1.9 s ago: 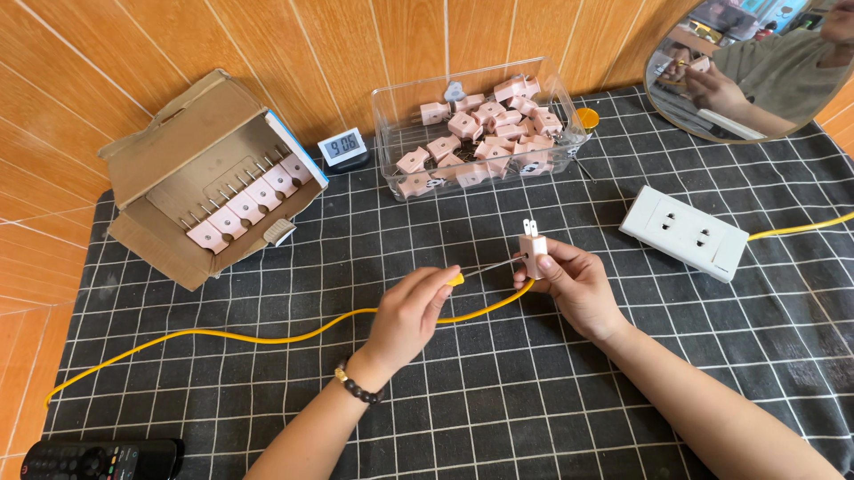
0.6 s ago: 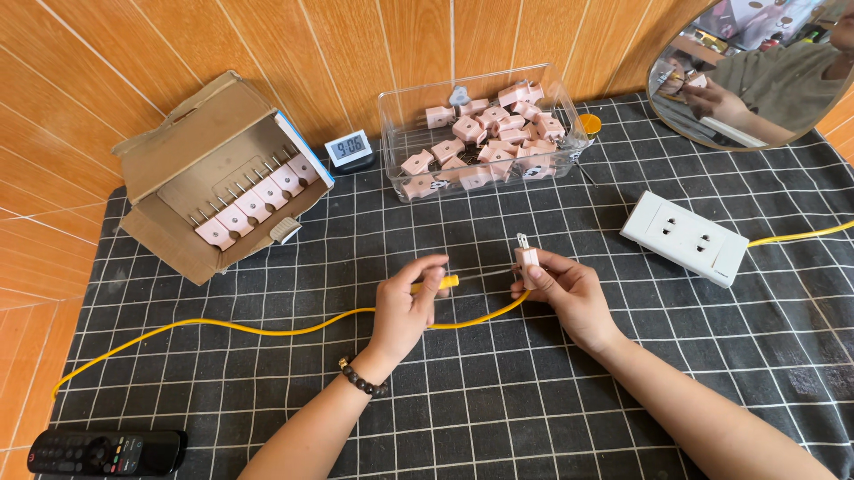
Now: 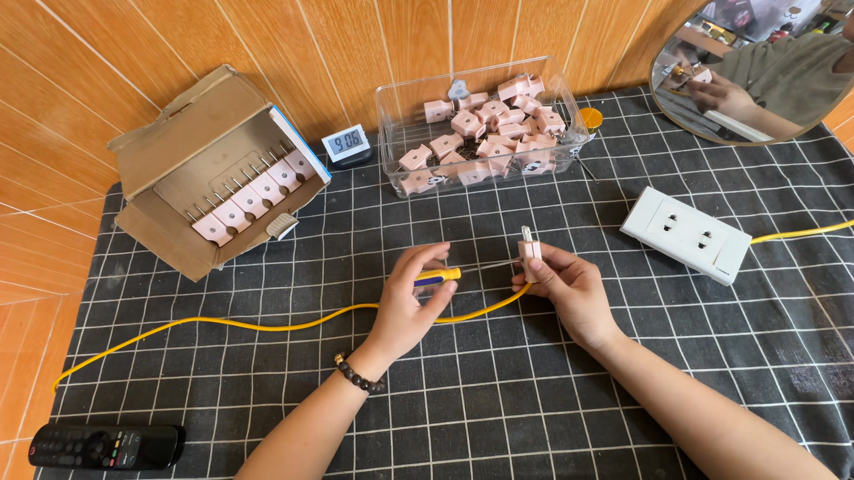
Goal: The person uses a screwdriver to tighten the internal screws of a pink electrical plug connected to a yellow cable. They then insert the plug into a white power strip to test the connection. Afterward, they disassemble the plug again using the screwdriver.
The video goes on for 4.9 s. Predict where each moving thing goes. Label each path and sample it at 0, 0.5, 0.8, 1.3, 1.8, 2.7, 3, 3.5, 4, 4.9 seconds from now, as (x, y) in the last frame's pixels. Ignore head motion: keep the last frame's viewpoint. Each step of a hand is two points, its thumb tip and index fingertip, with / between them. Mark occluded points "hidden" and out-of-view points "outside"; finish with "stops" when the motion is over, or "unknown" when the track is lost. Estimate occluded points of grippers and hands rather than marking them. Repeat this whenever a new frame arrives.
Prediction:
yellow and blue screwdriver: (454, 273) (455, 273) (456, 275) (458, 278) (455, 280) (457, 277) (454, 278) (460, 278) (485, 330) (479, 319)
pink plug shell half, ribbed inside: (535, 255) (536, 254) (538, 253) (538, 253) (535, 257) (540, 253) (550, 254) (553, 263) (560, 262) (574, 228)
pink plug cover half: (524, 260) (526, 260) (527, 259) (527, 259) (525, 261) (525, 260) (530, 258) (536, 274) (536, 267) (498, 258)
left hand: (448, 279)/(447, 249) (446, 278)/(451, 252) (453, 284)/(451, 247) (447, 279)/(451, 256) (447, 278)/(452, 265) (455, 284)/(458, 260) (440, 273)/(450, 270) (456, 286)/(458, 267) (476, 331)/(478, 319) (467, 318)/(475, 306)
right hand: (530, 260)/(522, 243) (530, 257)/(523, 243) (531, 256)/(524, 243) (530, 256)/(523, 242) (527, 259)/(519, 247) (529, 255)/(520, 249) (533, 254)/(525, 246) (538, 252)/(528, 253) (543, 249)/(532, 237) (567, 243)/(585, 201)

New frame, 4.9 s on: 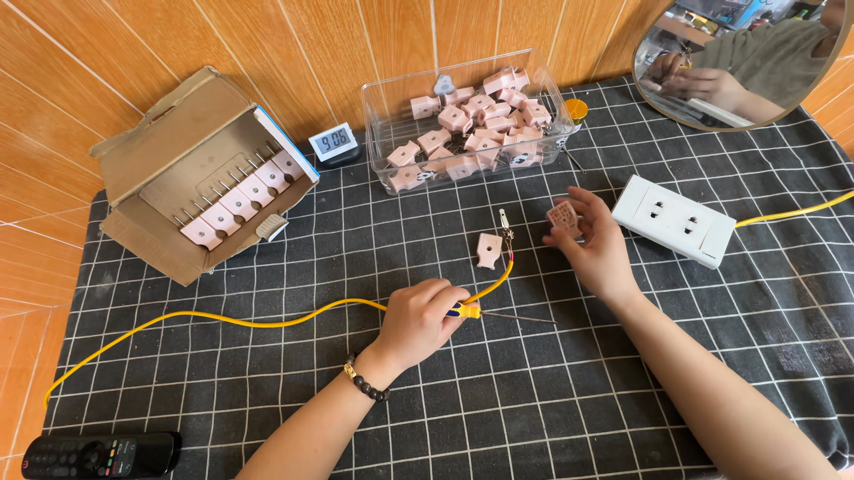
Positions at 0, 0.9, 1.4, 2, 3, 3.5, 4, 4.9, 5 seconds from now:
yellow and blue screwdriver: (472, 311) (471, 308) (471, 311) (473, 313) (480, 319) (457, 274) (454, 273) stops
pink plug cover half: (488, 249) (493, 251) (533, 217) (544, 214) stops
left hand: (460, 311)/(468, 298) (463, 305)/(470, 294) (463, 307)/(469, 296) (464, 306)/(471, 296) (482, 324)/(484, 293) (457, 283)/(458, 266) (445, 279)/(456, 264) (449, 280)/(454, 264) (441, 275)/(450, 265)
right hand: (557, 233)/(573, 191) (495, 291)/(496, 269) (531, 242)/(532, 208) (508, 276)/(500, 262) (519, 253)/(519, 242) (531, 239)/(524, 238) (523, 244)/(522, 243) stops

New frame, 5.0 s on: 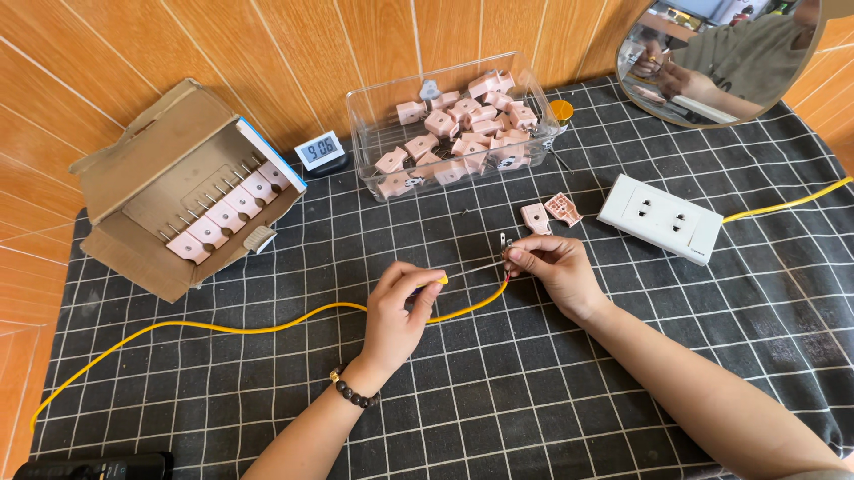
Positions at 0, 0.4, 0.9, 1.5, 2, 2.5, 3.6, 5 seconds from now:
yellow and blue screwdriver: (443, 280) (445, 281) (452, 280) (447, 279) (465, 321) (466, 332) (445, 281) (443, 280)
metal plug prong: (504, 244) (510, 241) (511, 236) (508, 238) (520, 239) (517, 247) (473, 224) (473, 224)
left hand: (434, 282)/(442, 272) (445, 288)/(446, 267) (452, 295)/(454, 269) (439, 283)/(447, 269) (465, 320)/(460, 304) (463, 319)/(467, 312) (441, 287)/(447, 270) (438, 286)/(445, 264)
right hand: (511, 250)/(509, 249) (516, 245)/(513, 243) (522, 238)/(519, 234) (517, 243)/(514, 239) (519, 240)/(513, 241) (525, 232)/(518, 229) (517, 245)/(512, 248) (513, 244)/(511, 247)

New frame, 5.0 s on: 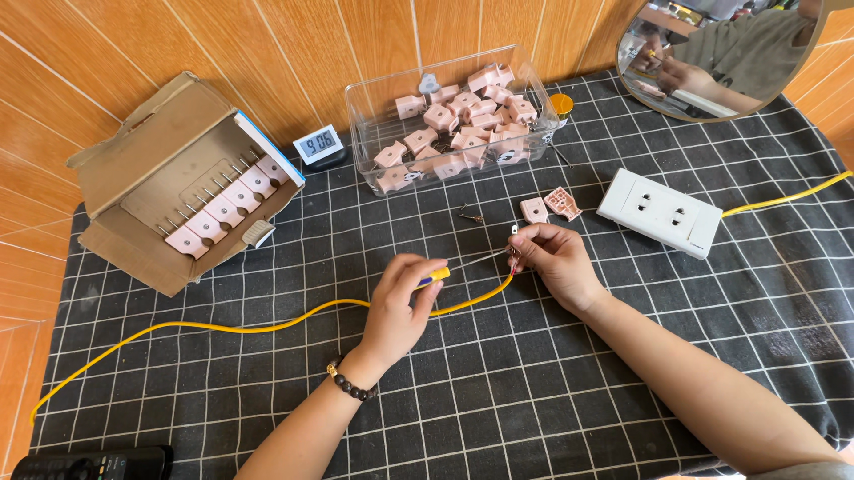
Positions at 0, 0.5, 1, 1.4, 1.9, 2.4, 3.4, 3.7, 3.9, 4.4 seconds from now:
yellow and blue screwdriver: (442, 273) (444, 277) (454, 315) (414, 275) (459, 325) (458, 320) (438, 279) (432, 280) (441, 288) (442, 302)
yellow cable: (270, 329) (267, 330) (265, 326) (210, 283) stops
pink plug shell half, ribbed inside: (562, 203) (562, 203) (562, 203) (562, 203) (562, 203) (559, 197) (514, 245) (500, 273) (516, 247) (494, 281)
pink plug cover half: (534, 211) (534, 211) (534, 211) (534, 211) (534, 211) (533, 212) (500, 284) (501, 289) (512, 269) (542, 218)
metal plug prong: (514, 240) (514, 241) (525, 247) (506, 259) (488, 306) (484, 305) (469, 265) (464, 266) (470, 277) (472, 289)
left hand: (437, 280)/(444, 257) (437, 278)/(443, 267) (455, 306)/(453, 297) (416, 272)/(424, 251) (461, 308)/(477, 300) (463, 305)/(478, 297) (452, 272)/(460, 262) (448, 272)/(455, 264) (455, 282)/(463, 273) (455, 292)/(467, 285)
right hand: (512, 237)/(510, 241) (513, 237)/(510, 241) (529, 229)/(516, 237) (509, 258)/(503, 258) (490, 293)/(484, 280) (517, 247)/(546, 201) (512, 249)/(507, 248) (499, 270)/(482, 281) (509, 245)/(501, 255) (492, 287)/(484, 290)

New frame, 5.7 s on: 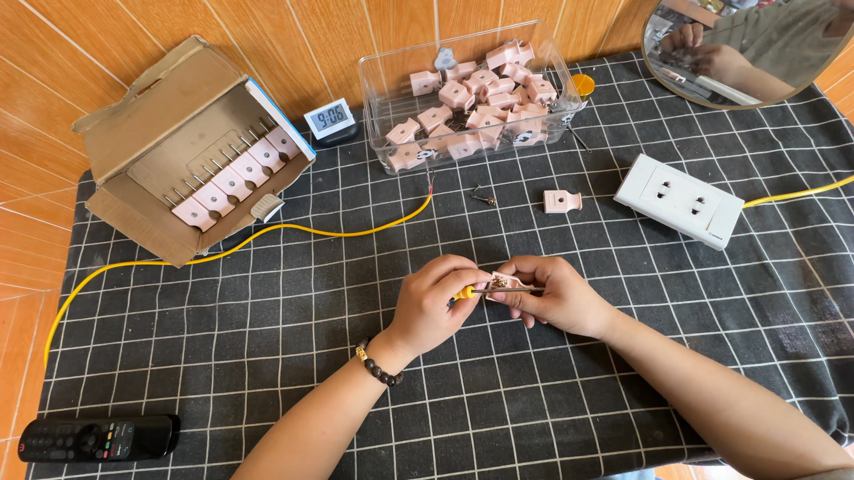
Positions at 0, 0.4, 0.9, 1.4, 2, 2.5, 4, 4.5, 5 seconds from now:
yellow and blue screwdriver: (470, 291) (469, 291) (463, 282) (472, 256) stops
pink plug shell half, ribbed inside: (506, 283) (509, 283) (506, 283) (544, 228) (543, 228) (544, 233) stops
metal plug prong: (494, 283) (497, 282) (492, 276) (533, 218) (530, 219) (529, 221) stops
left hand: (479, 282)/(484, 280) (480, 282)/(485, 279) (476, 276)/(469, 259) (469, 267)/(472, 244) (467, 269)/(467, 259) (467, 268)/(472, 255) stops
right hand: (493, 298)/(491, 291) (493, 299)/(489, 285) (495, 289)/(485, 276) (531, 233)/(534, 216) (537, 236)/(537, 218) (534, 236)/(538, 222) (533, 241)/(534, 228) stops

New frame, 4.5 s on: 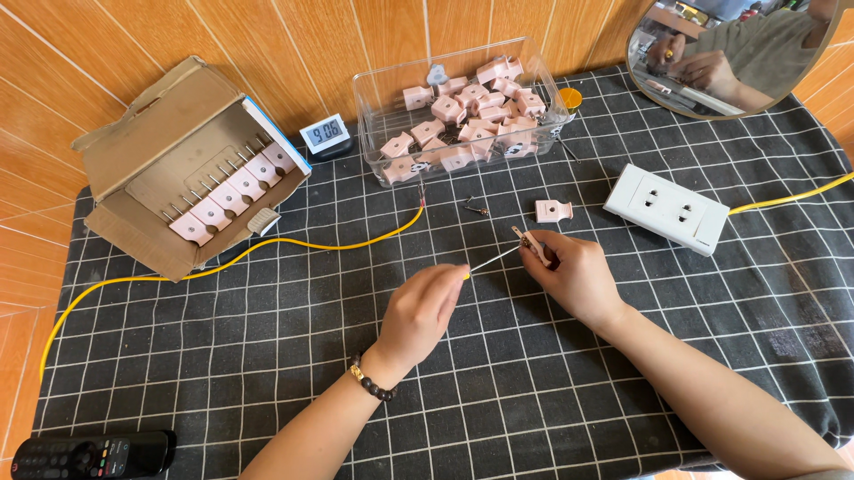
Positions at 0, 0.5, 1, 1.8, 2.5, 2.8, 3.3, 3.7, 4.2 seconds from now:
yellow and blue screwdriver: (466, 273) (465, 272) (448, 242) (440, 255) (446, 273) (454, 279) (456, 285) (462, 290) (460, 300)
pink plug shell half, ribbed inside: (535, 248) (537, 248) (534, 234) (534, 236) (522, 250) (522, 253) (514, 262) stops
metal plug prong: (478, 211) (478, 211) (478, 211) (501, 238) (486, 255) (480, 261) (475, 267) (471, 271) (473, 281)
metal plug prong: (519, 235) (521, 235) (528, 223) (530, 214) (515, 230) (514, 234) (506, 241) stops
left hand: (456, 280)/(469, 267) (458, 279)/(468, 264) (434, 267)/(452, 241) (430, 268)/(440, 245) (444, 276)/(450, 255) (452, 282)/(458, 264) (452, 286)/(461, 268) (454, 291)/(465, 271) (458, 289)/(467, 280)
right hand: (528, 251)/(529, 239) (529, 251)/(531, 240) (528, 234)/(526, 238) (537, 222)/(520, 237) (521, 237)/(502, 249) (521, 240)/(502, 250) (511, 249)/(493, 260) (516, 246)/(507, 268) (515, 250)/(505, 273)

